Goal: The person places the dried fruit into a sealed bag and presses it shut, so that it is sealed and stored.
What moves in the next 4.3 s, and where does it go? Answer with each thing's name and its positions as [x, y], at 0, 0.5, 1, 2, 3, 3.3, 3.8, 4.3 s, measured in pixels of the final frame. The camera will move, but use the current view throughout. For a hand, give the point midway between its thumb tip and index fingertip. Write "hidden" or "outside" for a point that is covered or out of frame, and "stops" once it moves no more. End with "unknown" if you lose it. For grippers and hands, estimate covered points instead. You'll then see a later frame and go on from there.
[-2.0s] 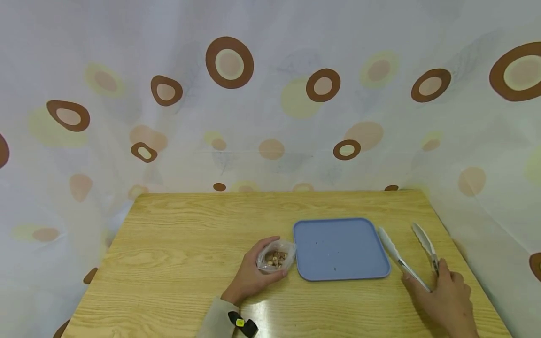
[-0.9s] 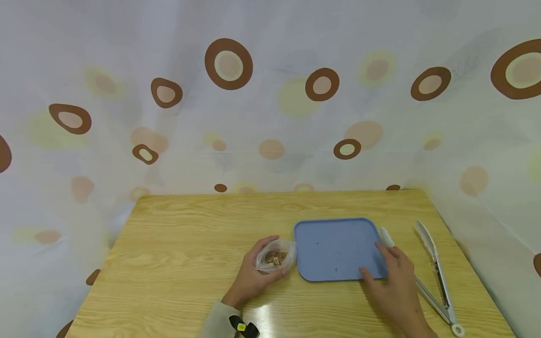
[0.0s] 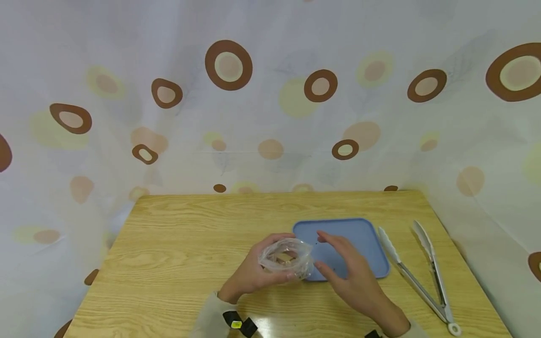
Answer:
clear zip bag of dried fruit: [287, 258] [290, 256] [286, 263] [295, 243] [296, 246] [295, 247] [296, 252] [300, 255]
left hand: [299, 251] [303, 249] [301, 251] [284, 247] [276, 263] [278, 265] [280, 249] [278, 244]
right hand: [321, 243] [315, 247] [313, 258] [323, 235] [333, 224] [333, 223] [328, 231] [329, 238]

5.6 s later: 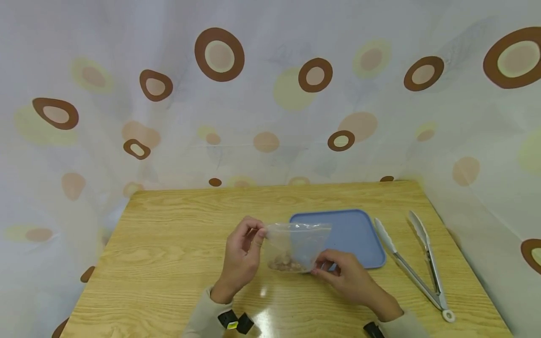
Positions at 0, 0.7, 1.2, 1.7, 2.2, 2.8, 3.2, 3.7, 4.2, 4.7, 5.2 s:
clear zip bag of dried fruit: [294, 247] [291, 249] [293, 245] [292, 246] [291, 243] [293, 248] [296, 249] [298, 260] [304, 260] [301, 260] [299, 260]
left hand: [273, 229] [263, 222] [262, 220] [264, 224] [259, 221] [267, 227] [265, 229] [277, 239] [282, 242] [284, 244] [285, 246]
right hand: [316, 268] [322, 277] [329, 276] [322, 274] [329, 273] [315, 255] [322, 255] [318, 243] [325, 241] [326, 243] [319, 247]

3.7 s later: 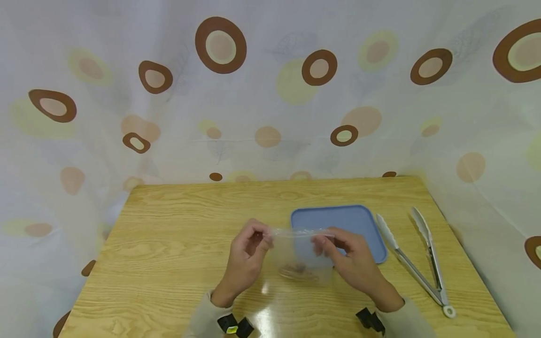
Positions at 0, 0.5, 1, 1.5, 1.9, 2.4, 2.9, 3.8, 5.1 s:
clear zip bag of dried fruit: [300, 255] [306, 256] [303, 255] [300, 256] [301, 260] [300, 268] [297, 268] [294, 269] [294, 262]
left hand: [279, 234] [284, 238] [286, 240] [287, 242] [290, 245] [294, 250] [298, 256] [298, 254] [272, 252]
right hand: [320, 238] [327, 237] [328, 239] [321, 243] [317, 250] [311, 258] [303, 258] [300, 255] [323, 251]

